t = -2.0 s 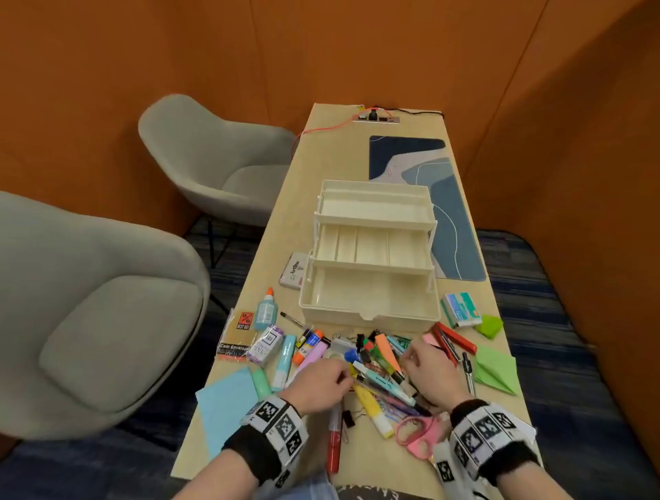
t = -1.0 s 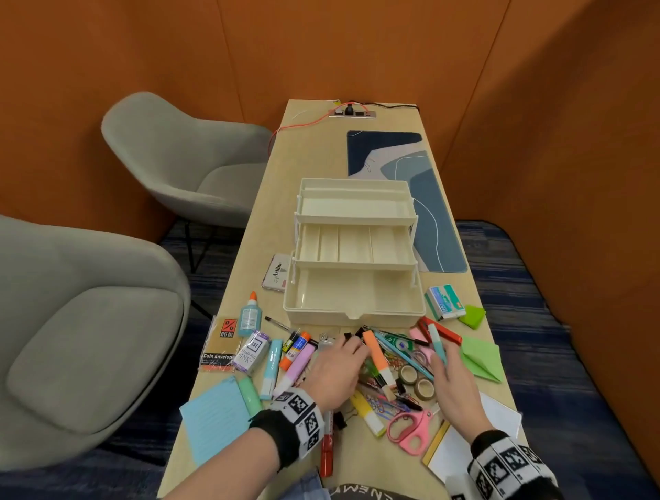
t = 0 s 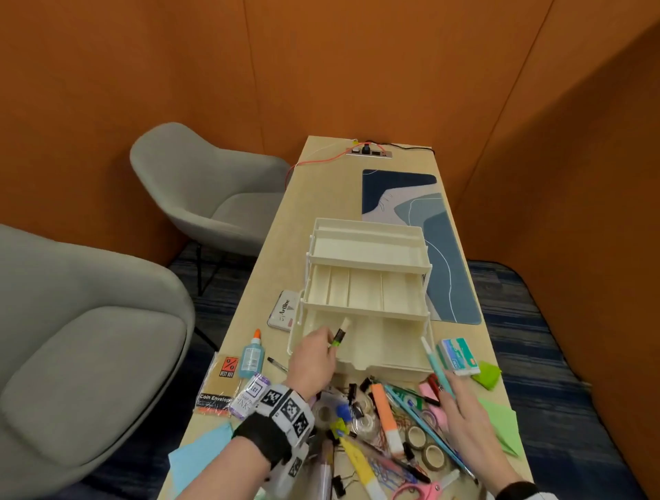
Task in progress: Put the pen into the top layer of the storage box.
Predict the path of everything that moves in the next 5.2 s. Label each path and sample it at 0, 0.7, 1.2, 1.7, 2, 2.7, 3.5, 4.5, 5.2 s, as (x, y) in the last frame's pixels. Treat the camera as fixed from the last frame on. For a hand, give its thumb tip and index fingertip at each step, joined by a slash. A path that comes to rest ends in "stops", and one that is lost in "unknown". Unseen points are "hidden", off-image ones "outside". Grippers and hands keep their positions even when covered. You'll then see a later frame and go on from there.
teal pen with white cap: (436, 366) (400, 325) (386, 226) (382, 235) stops
green highlighter with black band: (339, 335) (308, 319) (302, 333) stops
light blue ballpoint pen: (425, 428) (425, 428) (425, 428) (425, 428) (425, 428) (424, 404) (414, 393) hidden hidden
left hand: (337, 340)/(337, 336) (315, 338)/(312, 338) (334, 330)/(322, 354) (331, 352)/(335, 350) (333, 417)/(344, 407) (369, 449)/(377, 433) (370, 441)/(384, 430) unknown
right hand: (439, 387)/(435, 367) (414, 344)/(403, 343) (409, 228)/(397, 222) (397, 260)/(383, 249) (417, 402)/(407, 403) (438, 424)/(433, 420) (429, 405)/(425, 397) unknown

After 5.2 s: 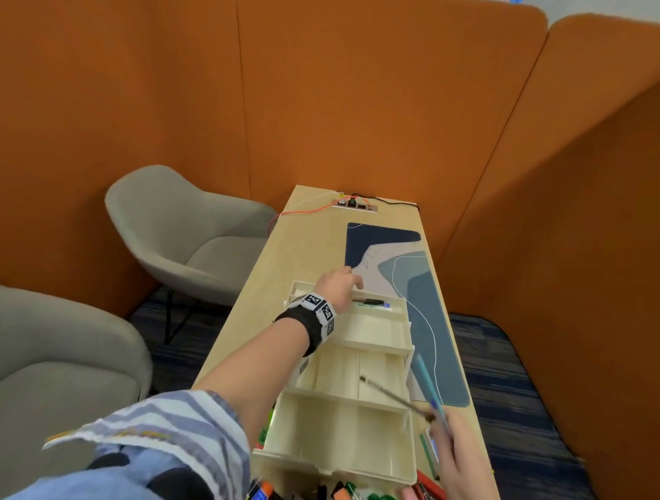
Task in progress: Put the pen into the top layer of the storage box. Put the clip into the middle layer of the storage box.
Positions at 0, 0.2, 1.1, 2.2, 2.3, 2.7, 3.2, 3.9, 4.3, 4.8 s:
light blue ballpoint pen: hidden hidden (343, 299) (357, 304) stops

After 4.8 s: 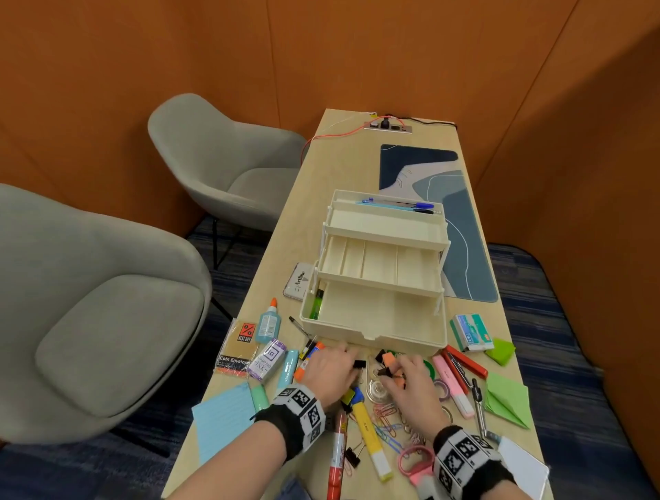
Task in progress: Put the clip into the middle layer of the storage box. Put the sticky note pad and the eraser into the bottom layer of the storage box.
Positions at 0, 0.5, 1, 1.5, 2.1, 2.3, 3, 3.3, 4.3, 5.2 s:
black binder clips: (358, 364) (339, 306) (322, 251) (336, 263) (336, 246) stops
black binder clips: (386, 372) (401, 371) (399, 366) (365, 280) (330, 263) stops
blue lined sticky note pad: (224, 420) (224, 420) (224, 420) (224, 420) (224, 420) (224, 420) (224, 420) (241, 445) (245, 466) (391, 318)
left hand: (357, 362)/(353, 353) (355, 362)/(363, 352) (328, 251)/(329, 250) (321, 241)/(331, 249) (298, 279)/(308, 280) (310, 294)/(322, 295) (267, 367)/(262, 357) (232, 430)/(205, 393) (227, 441)/(231, 417) (358, 290)/(352, 292)
right hand: (382, 376)/(390, 375) (399, 375)/(396, 369) (397, 368)/(388, 364) (359, 262)/(356, 266) (339, 238)/(337, 237) (351, 259)/(340, 257) (428, 405)/(414, 408) (413, 392)/(400, 395) (398, 387)/(386, 390) (439, 306)/(409, 311)

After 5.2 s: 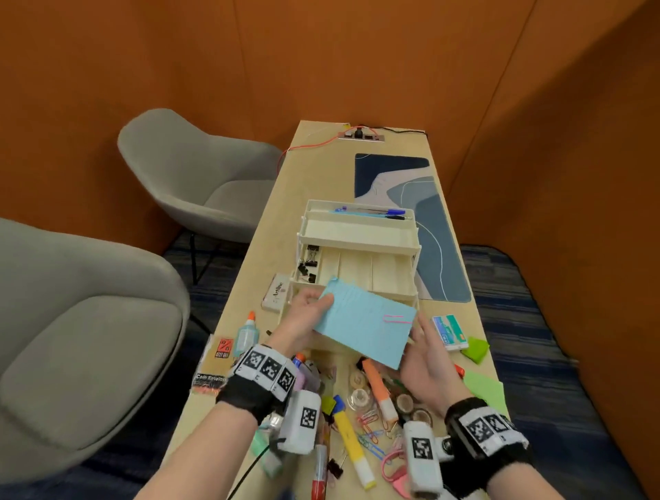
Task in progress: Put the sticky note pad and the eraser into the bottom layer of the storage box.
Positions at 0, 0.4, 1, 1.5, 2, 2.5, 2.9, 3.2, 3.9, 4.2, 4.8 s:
blue lined sticky note pad: (366, 323) (371, 310) (369, 310) (374, 312) (357, 300) stops
brown coin envelope pack: (217, 363) (217, 363) (217, 363) (217, 363) (222, 351) (219, 316) (355, 327) (385, 318) (391, 306) (380, 313) (390, 308)
white Artline tin: (276, 292) (276, 292) (276, 292) (276, 292) (276, 292) (276, 292) (276, 292) (281, 284) (281, 284) (254, 273) (357, 319)
left hand: (334, 297)/(328, 299) (343, 314)/(343, 311) (364, 319)/(363, 328) (378, 319)/(371, 326) (224, 352)/(198, 351) (209, 319)/(209, 317) (313, 301)/(309, 313) (278, 297)/(267, 285) (281, 288)/(271, 279) (253, 273)/(244, 265) (354, 316)/(349, 316)
right hand: (412, 309)/(385, 315) (397, 322)/(390, 315) (394, 324)/(393, 307) (433, 363)/(420, 347) (413, 350)/(397, 345) (378, 345)/(366, 345) (359, 330)/(358, 325) (394, 320)/(381, 313) (387, 322)/(387, 319) (385, 323)/(387, 314) (387, 315)/(389, 332)

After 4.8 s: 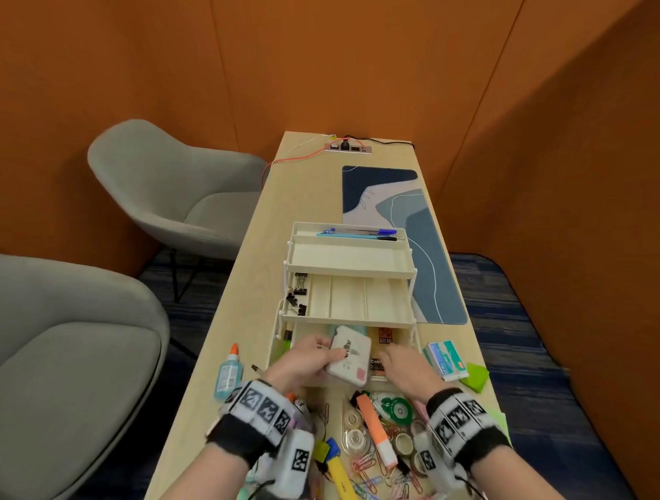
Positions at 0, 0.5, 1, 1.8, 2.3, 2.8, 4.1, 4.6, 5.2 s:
white Artline tin: (350, 355) (383, 349) (389, 349) stops
teal and blue eraser pack: (445, 360) (445, 360) (445, 360) (449, 351) (345, 351) (328, 344) (315, 332) (317, 328) (317, 334)
light green sticky note pad: (499, 423) (499, 423) (499, 423) (499, 423) (499, 423) (499, 423) (484, 426) (486, 426) (423, 438)
left hand: (345, 354)/(341, 351) (372, 345)/(367, 345) (381, 336)/(381, 334) (279, 415)/(293, 421) (294, 410)/(307, 414) (321, 360)/(330, 354) (330, 345)/(310, 347) (335, 349)/(325, 344) (409, 441)/(391, 397)
right hand: (382, 349)/(384, 367) (424, 399)/(413, 390) (442, 389)/(430, 376) (448, 357)/(462, 348) (352, 357)/(356, 349) (337, 350)/(338, 342) (479, 438)/(517, 412) (488, 437)/(510, 410) (439, 452)/(430, 418)

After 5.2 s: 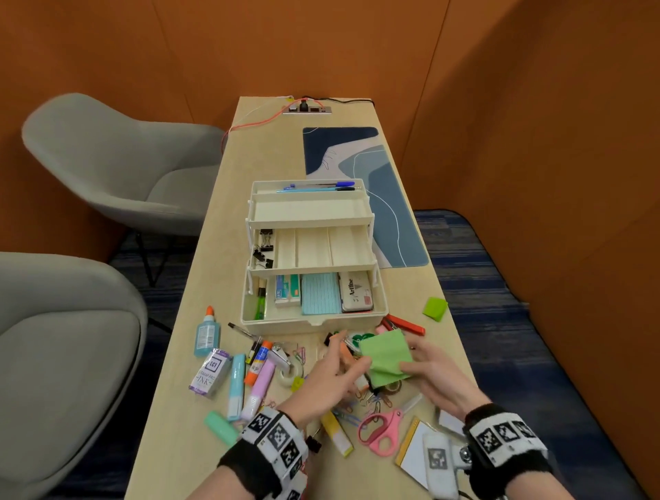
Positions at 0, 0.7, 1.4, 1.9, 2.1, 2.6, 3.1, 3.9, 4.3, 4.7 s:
light green sticky note pad: (386, 358) (346, 368) (359, 349) (342, 362) (347, 353) (332, 345) (336, 329) (318, 287) stops
white sticky note pad: (451, 422) (463, 412) (387, 343) (349, 337) (354, 328) (344, 324) hidden hidden hidden hidden
white note pad with yellow edges: (416, 450) (416, 450) (416, 450) (416, 450) (424, 454) (424, 451) (371, 328) (339, 298) (340, 291) (335, 293)
left hand: (371, 359)/(355, 328) (333, 364)/(344, 357) (338, 364)/(335, 316) (329, 378)/(331, 364) (333, 371)/(336, 357) (322, 354)/(332, 346) (324, 338)/(337, 329) (305, 299)/(315, 287) (307, 298)/(308, 289) (304, 294)/(311, 292)
right hand: (400, 367)/(392, 342) (457, 418)/(476, 385) (389, 333)/(382, 328) (396, 377)/(399, 371) (418, 465)/(430, 416) (424, 460)/(431, 423) (374, 332)/(364, 318) (347, 297)/(346, 283) (345, 302)/(351, 286) (349, 298)/(346, 297)

